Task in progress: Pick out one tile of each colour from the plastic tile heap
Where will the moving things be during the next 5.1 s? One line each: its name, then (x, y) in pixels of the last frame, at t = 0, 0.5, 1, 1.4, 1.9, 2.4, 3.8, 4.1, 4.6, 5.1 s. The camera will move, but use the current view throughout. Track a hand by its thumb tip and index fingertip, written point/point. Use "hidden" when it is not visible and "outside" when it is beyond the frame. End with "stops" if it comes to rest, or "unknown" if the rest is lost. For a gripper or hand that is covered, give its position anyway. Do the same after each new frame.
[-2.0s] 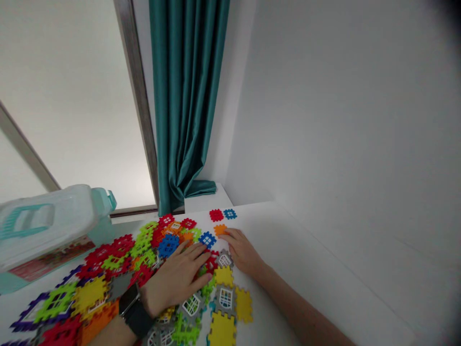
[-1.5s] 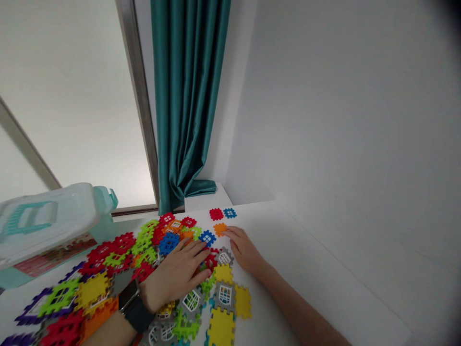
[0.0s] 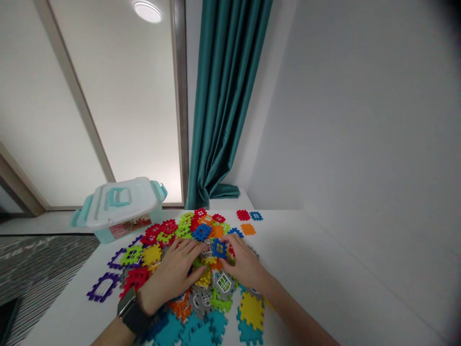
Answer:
blue window tile: (220, 249) (203, 257) (201, 260) (203, 258) (203, 266) (200, 264) (204, 261) (208, 273) (202, 260) (210, 263)
left hand: (203, 267)/(209, 249) (199, 271)/(199, 248) (198, 273)/(195, 255) (201, 276)/(197, 256) (199, 278)/(200, 253) (198, 278)/(194, 258) (199, 278)/(195, 261) (199, 286)/(204, 259) (201, 277)/(196, 255) (210, 285)/(204, 258)
right hand: (224, 261)/(218, 246) (213, 269)/(199, 247) (211, 271)/(202, 257) (213, 270)/(205, 258) (215, 268)/(205, 260) (215, 274)/(204, 263) (217, 261)/(211, 255) (217, 263)/(209, 261) (212, 275)/(203, 260) (217, 276)/(210, 264)

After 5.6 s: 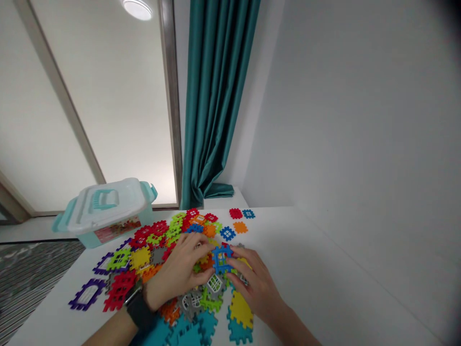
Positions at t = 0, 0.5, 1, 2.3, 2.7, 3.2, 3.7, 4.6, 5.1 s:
blue window tile: (223, 259) (226, 250) (223, 248) (243, 250) (270, 249) (268, 237) (263, 213) stops
left hand: (211, 269)/(217, 252) (217, 251)/(211, 260) (214, 250)/(210, 258) (228, 262)/(231, 245) (238, 268)/(246, 255) (235, 264)/(245, 253) (233, 261)/(242, 250) (232, 258)/(241, 248) (232, 262)/(241, 252)
right hand: (232, 273)/(225, 264) (229, 239)/(231, 254) (233, 244)/(231, 246) (251, 260)/(243, 251) (276, 258)/(268, 251) (273, 260)/(265, 247) (266, 227)/(261, 217) (264, 226)/(259, 215) (263, 239)/(256, 227)

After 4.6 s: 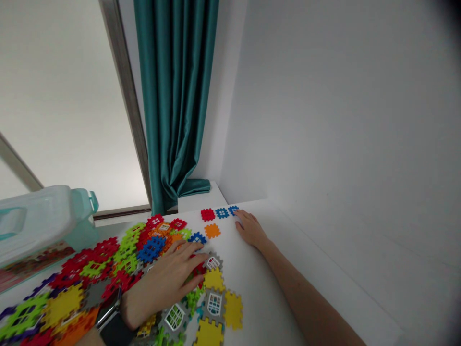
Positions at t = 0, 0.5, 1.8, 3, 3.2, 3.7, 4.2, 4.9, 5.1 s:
blue window tile: (198, 238) (198, 238) (198, 238) (196, 246) (197, 242) (187, 259) (182, 258) (188, 265) (187, 269)
left hand: (199, 276)/(210, 261) (199, 281)/(210, 266) (179, 293)/(189, 278) (176, 274)/(186, 263) (176, 274)/(186, 262) (181, 277)/(184, 247) (176, 274)/(182, 249) (179, 280)/(190, 250) (179, 284)/(189, 255)
right hand: (238, 224)/(233, 213) (237, 240)/(229, 228) (208, 250)/(197, 246) (202, 255)/(198, 241) (200, 253)/(199, 240) (192, 273)/(193, 252) (194, 269)/(188, 258) (198, 259)/(193, 254) (196, 260)/(193, 256)

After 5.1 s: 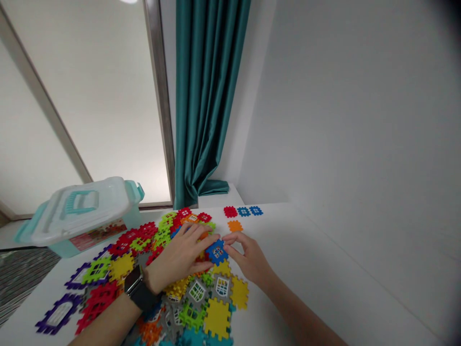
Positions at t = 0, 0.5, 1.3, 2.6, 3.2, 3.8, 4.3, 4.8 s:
blue window tile: (217, 253) (214, 245) (216, 241) (217, 247) (214, 244) (225, 247) (248, 237) (263, 212)
left hand: (211, 264)/(219, 240) (215, 258)/(207, 239) (203, 247)/(211, 234) (211, 250)/(210, 249) (206, 253)/(207, 237) (220, 261)/(217, 242) (229, 263)/(233, 248) (225, 270)/(232, 252)
right hand: (225, 246)/(222, 243) (223, 254)/(219, 239) (227, 250)/(221, 246) (230, 252)/(223, 253) (222, 256)/(218, 245) (228, 260)/(226, 248) (251, 248)/(248, 238) (264, 219)/(262, 213)

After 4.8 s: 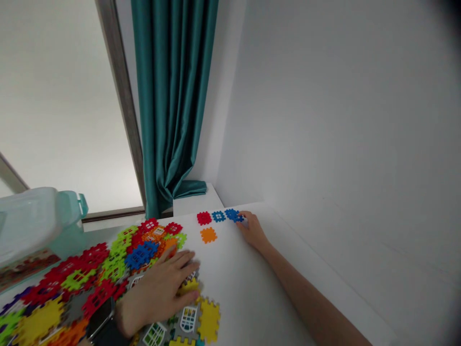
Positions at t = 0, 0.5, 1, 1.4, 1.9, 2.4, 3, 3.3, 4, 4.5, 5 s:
small yellow tile: (189, 287) (189, 287) (189, 287) (189, 287) (189, 287) (189, 287) (189, 287) (189, 287) (189, 287) (176, 276) (181, 278)
yellow square tile: (209, 320) (209, 320) (209, 320) (209, 320) (209, 320) (209, 320) (207, 326) (208, 325) (199, 319) (194, 328) (194, 328)
left hand: (194, 293)/(203, 269) (193, 294)/(203, 268) (193, 293)/(203, 268) (191, 292)/(202, 268) (194, 292)/(202, 268) (194, 288)/(202, 267) (185, 313)/(195, 288) outside/(202, 310) (166, 320)/(175, 299) (158, 320)/(168, 301) (157, 306)/(168, 281)
right hand: (239, 223)/(237, 216) (234, 218)/(232, 213) (235, 219)/(232, 213) (234, 219)/(232, 214) (235, 220)/(232, 213) (228, 251)/(219, 240) (212, 316)/(203, 308) (218, 343)/(207, 320) (214, 315)/(202, 307) (181, 284)/(180, 268) (185, 268)/(187, 278)

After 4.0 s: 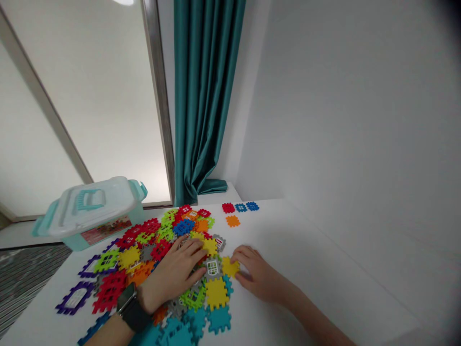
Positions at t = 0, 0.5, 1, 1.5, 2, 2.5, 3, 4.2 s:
left hand: (206, 268)/(211, 258) (201, 267)/(206, 258) (200, 258)/(206, 244) (212, 260)/(214, 241) (206, 248)/(207, 232) (206, 253)/(209, 231) stops
right hand: (240, 275)/(230, 268) (213, 252)/(211, 241) (216, 240)/(218, 248) (220, 237)/(221, 244) (219, 251)/(213, 235) (219, 253)/(212, 236) (218, 256)/(212, 236) (219, 248)/(217, 236)

